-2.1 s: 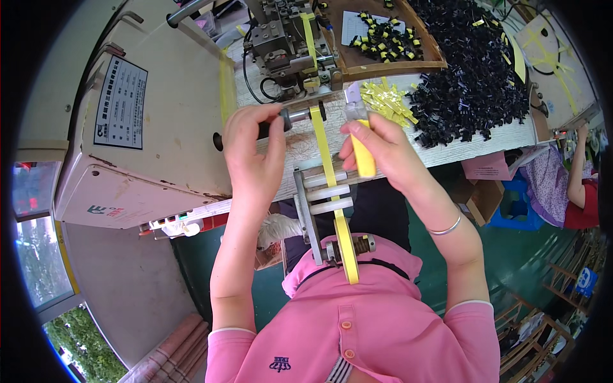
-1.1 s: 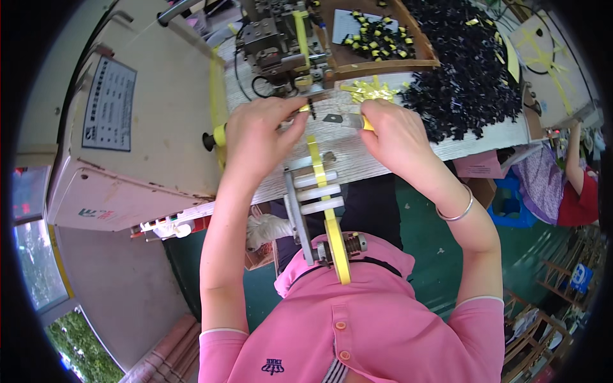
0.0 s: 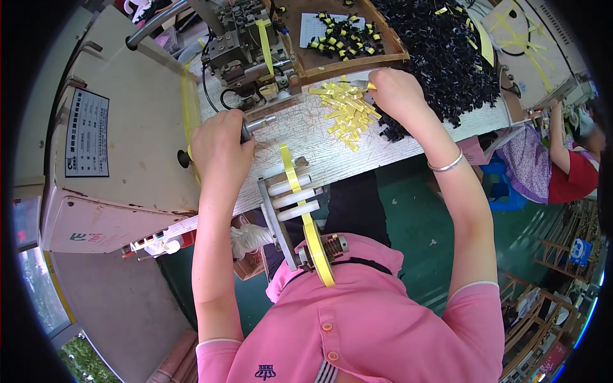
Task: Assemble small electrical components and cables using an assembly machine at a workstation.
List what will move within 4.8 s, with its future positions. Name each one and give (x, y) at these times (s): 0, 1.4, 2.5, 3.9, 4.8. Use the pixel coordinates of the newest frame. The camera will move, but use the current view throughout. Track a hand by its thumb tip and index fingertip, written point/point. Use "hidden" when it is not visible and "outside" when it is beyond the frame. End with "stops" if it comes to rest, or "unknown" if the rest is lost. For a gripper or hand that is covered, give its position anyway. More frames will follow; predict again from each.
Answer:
yellow utility knife: (368, 86) (316, 101) (305, 34) (324, 105) (306, 97)
left hand: (246, 135)/(241, 121) (278, 126)/(273, 110) (275, 123)/(268, 115) (272, 123)/(265, 113) (276, 119)/(268, 114)
right hand: (373, 92)/(377, 86) (288, 112)/(290, 113) (273, 20)/(270, 26) (301, 109)/(301, 110) (280, 99)/(281, 97)

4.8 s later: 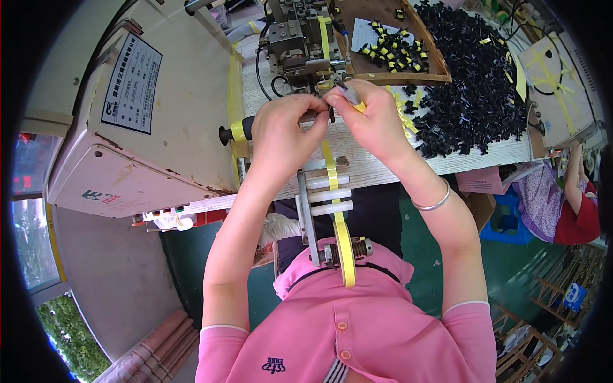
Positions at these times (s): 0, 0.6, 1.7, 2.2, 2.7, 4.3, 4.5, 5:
yellow utility knife: (356, 102) (366, 104) (350, 108) (355, 143) (362, 139) (372, 140) (362, 137) (363, 127)
left hand: (324, 117)/(317, 111) (320, 114)/(315, 109) (325, 110)/(319, 105) (322, 112)/(316, 110) (321, 113)/(314, 111) (329, 148)/(327, 148) (330, 149)/(326, 148) (328, 100)/(319, 98)
right hand: (332, 99)/(332, 97) (343, 106)/(344, 104) (331, 101)/(340, 97) (344, 123)/(336, 137) (344, 119)/(344, 134) (345, 143)/(346, 137) (335, 143)/(334, 134) (351, 127)/(354, 124)

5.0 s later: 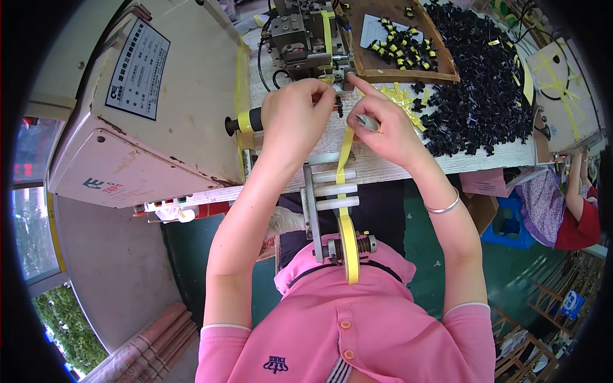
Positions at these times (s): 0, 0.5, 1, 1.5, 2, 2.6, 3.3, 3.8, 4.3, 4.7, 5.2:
yellow utility knife: (367, 123) (356, 125) (355, 86) (342, 99) (348, 98) (343, 118) (374, 98) (375, 97) (374, 100) (372, 99) (371, 105)
left hand: (332, 94)/(323, 92) (325, 131)/(327, 123) (326, 132)/(327, 125) (321, 132)/(323, 126) (317, 122)/(318, 114) (321, 119)/(319, 110) (324, 113)/(319, 108) (326, 108)/(320, 105) (326, 109)/(320, 105) (325, 109)/(319, 106) (322, 116)/(323, 107)
right hand: (355, 122)/(358, 119) (347, 125)/(342, 116) (333, 99)/(336, 102) (339, 104)/(338, 90) (326, 104)/(325, 99) (331, 120)/(332, 110) (344, 98)/(345, 99) (346, 99)/(347, 102) (344, 101)/(344, 104) (344, 102)/(344, 105) (345, 105)/(348, 110)

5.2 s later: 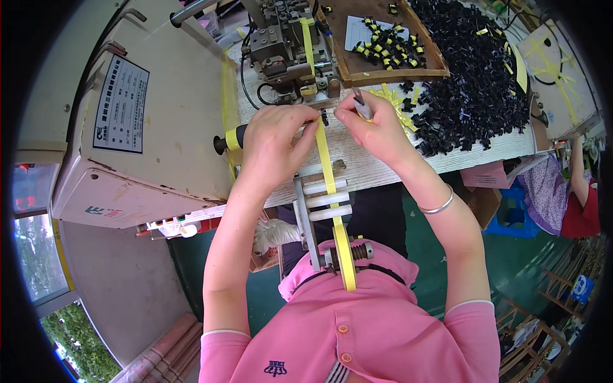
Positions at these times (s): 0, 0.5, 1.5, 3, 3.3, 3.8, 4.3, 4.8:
yellow utility knife: (363, 109) (359, 114) (343, 158) (324, 156) (410, 120) (393, 160) (416, 130) (413, 127)
left hand: (314, 125)/(314, 116) (313, 128)/(315, 117) (315, 121)/(310, 118) (312, 120)/(309, 115) (299, 125)/(298, 114) (317, 145)/(319, 137) (386, 132)/(377, 126) (382, 124)/(377, 123)
right hand: (337, 111)/(340, 116) (337, 115)/(341, 117) (330, 134)/(327, 156) (317, 127)/(305, 148) (380, 124)/(380, 127) (389, 161)/(398, 159) (395, 137)/(398, 138) (400, 125)/(398, 105)

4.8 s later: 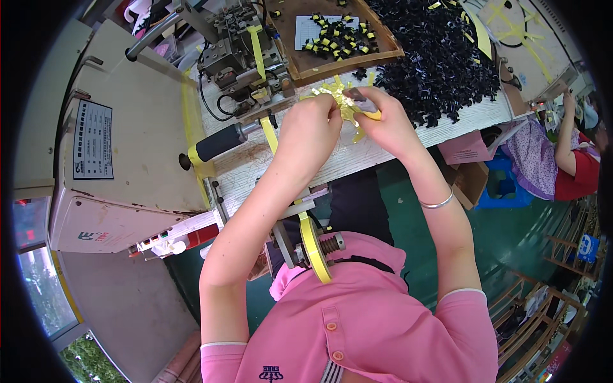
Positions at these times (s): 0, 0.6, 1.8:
yellow utility knife: (369, 110) (352, 121) (304, 127)
short yellow tape strip: (343, 109) (310, 131) hidden
left hand: (335, 113)/(330, 113) (306, 124)/(305, 126) (259, 131)/(262, 115)
right hand: (355, 111)/(349, 91) (321, 127)/(320, 126) (282, 138)/(282, 140)

